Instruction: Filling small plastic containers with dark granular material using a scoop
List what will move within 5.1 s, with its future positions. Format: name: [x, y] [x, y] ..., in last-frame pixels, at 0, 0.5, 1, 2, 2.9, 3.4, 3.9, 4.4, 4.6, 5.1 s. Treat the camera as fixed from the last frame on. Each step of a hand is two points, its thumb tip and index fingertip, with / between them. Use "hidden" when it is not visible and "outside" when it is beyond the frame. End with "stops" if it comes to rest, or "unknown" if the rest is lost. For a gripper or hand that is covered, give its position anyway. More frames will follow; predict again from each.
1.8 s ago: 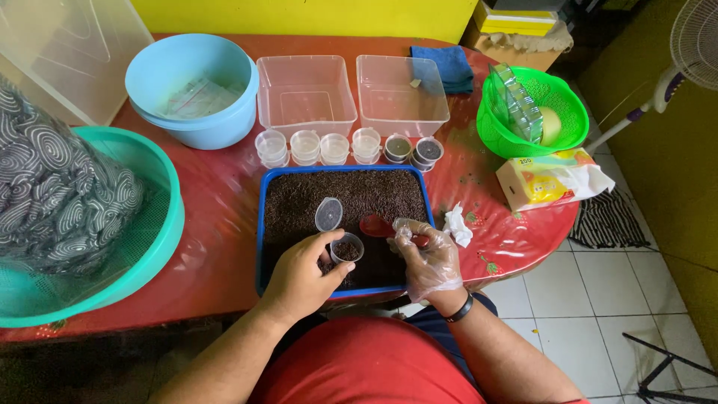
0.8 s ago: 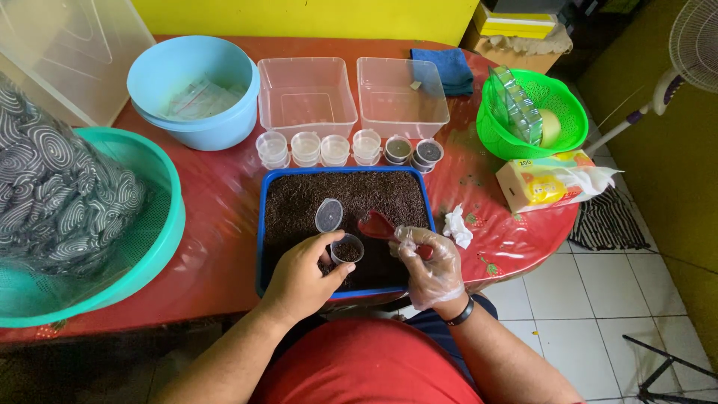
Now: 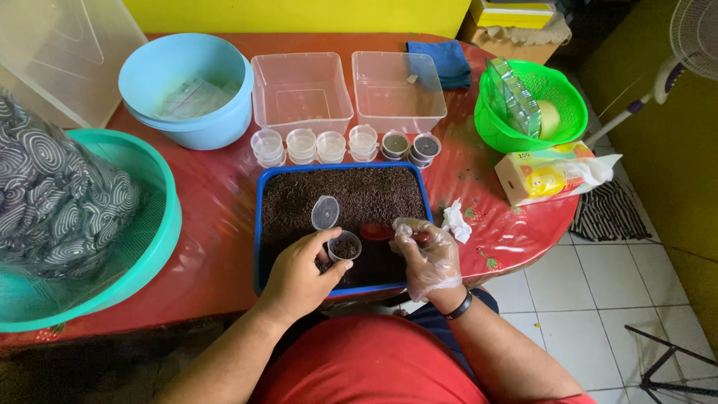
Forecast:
red plastic scoop: [383, 232] [385, 227] [369, 243] [383, 226] [383, 230] [384, 228] [385, 224] [382, 224] [378, 232] [384, 232]
right hand: [402, 231]/[401, 224] [402, 231]/[402, 225] [396, 268]/[385, 262] [397, 231]/[397, 224] [406, 245]/[401, 237] [401, 230]/[403, 221] [401, 229]/[402, 221] [401, 231]/[402, 222] [403, 247]/[398, 240] [410, 236]/[407, 230]

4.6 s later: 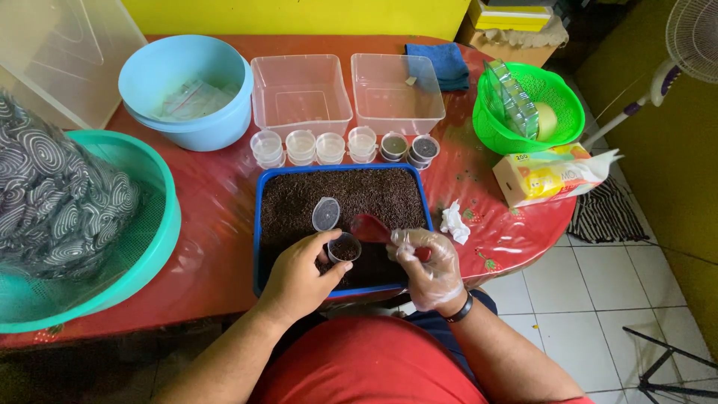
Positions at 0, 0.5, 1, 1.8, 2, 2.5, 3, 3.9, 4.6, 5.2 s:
red plastic scoop: [377, 232] [383, 233] [382, 229] [374, 226] [371, 226] [382, 233] [380, 228] [367, 246] [384, 234] [380, 227]
right hand: [402, 248]/[397, 241] [409, 236]/[406, 231] [401, 233]/[402, 224] [390, 236]/[390, 226] [385, 239]/[384, 230] [404, 234]/[402, 228] [398, 233]/[397, 225] [395, 261]/[390, 260] [403, 232]/[402, 225] [397, 234]/[397, 224]

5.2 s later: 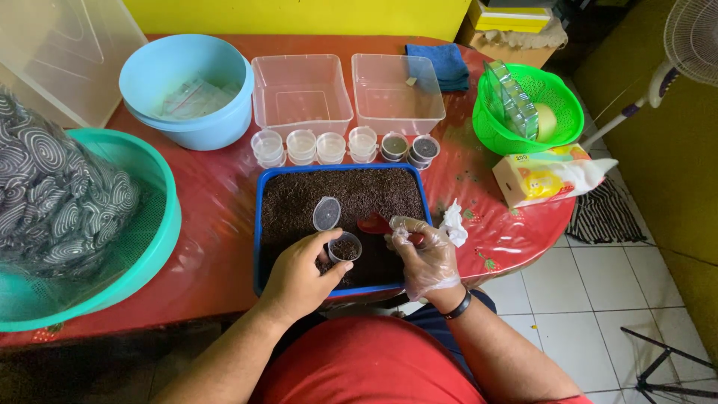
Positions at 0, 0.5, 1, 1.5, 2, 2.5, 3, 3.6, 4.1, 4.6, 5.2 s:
red plastic scoop: [380, 227] [377, 233] [385, 228] [382, 228] [382, 224] [371, 239] [384, 231] [382, 225] [380, 225] [379, 231] [381, 237]
right hand: [397, 234]/[398, 224] [399, 247]/[396, 240] [410, 232]/[410, 229] [400, 231]/[402, 223] [399, 231]/[398, 223] [397, 257]/[393, 250] [409, 232]/[407, 226] [401, 230]/[402, 221] [401, 238]/[400, 230] [403, 243]/[403, 237] [395, 237]/[396, 229]

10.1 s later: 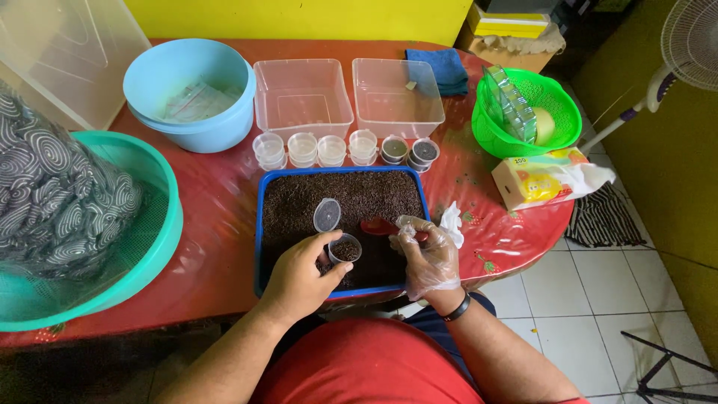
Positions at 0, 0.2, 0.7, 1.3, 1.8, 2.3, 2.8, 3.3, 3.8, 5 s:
red plastic scoop: [384, 228] [382, 227] [372, 240] [382, 235] [382, 229] [377, 228] [381, 232] [380, 228] [379, 226] [383, 238]
right hand: [403, 232]/[405, 223] [400, 232]/[401, 224] [404, 252]/[399, 247] [408, 232]/[407, 226] [401, 231]/[402, 223] [395, 237]/[395, 226] [402, 235]/[401, 226] [403, 231]/[403, 221] [399, 233]/[399, 223] [406, 231]/[406, 228]

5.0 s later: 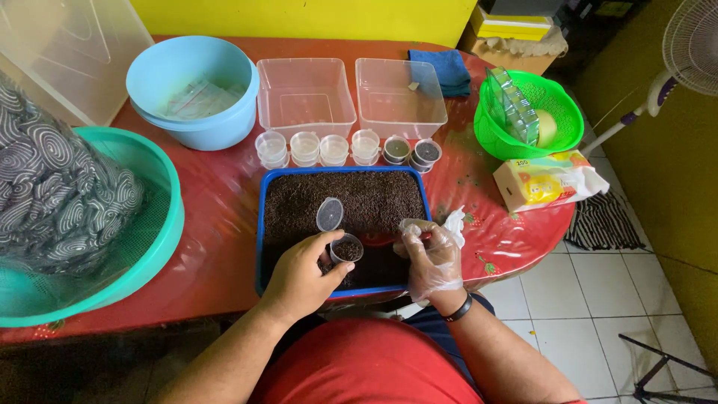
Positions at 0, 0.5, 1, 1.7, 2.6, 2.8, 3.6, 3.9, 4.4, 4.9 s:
red plastic scoop: [385, 238] [383, 228] [382, 226] [373, 238] [385, 233] [385, 227] [388, 223] [383, 230] [384, 229] [385, 239]
right hand: [408, 231]/[408, 228] [407, 229]/[405, 224] [402, 233]/[400, 224] [410, 252]/[407, 244] [410, 229]/[410, 224] [410, 228]/[409, 222] [415, 229]/[416, 222] [418, 242]/[420, 230] [422, 243]/[417, 234] [411, 232]/[410, 228]

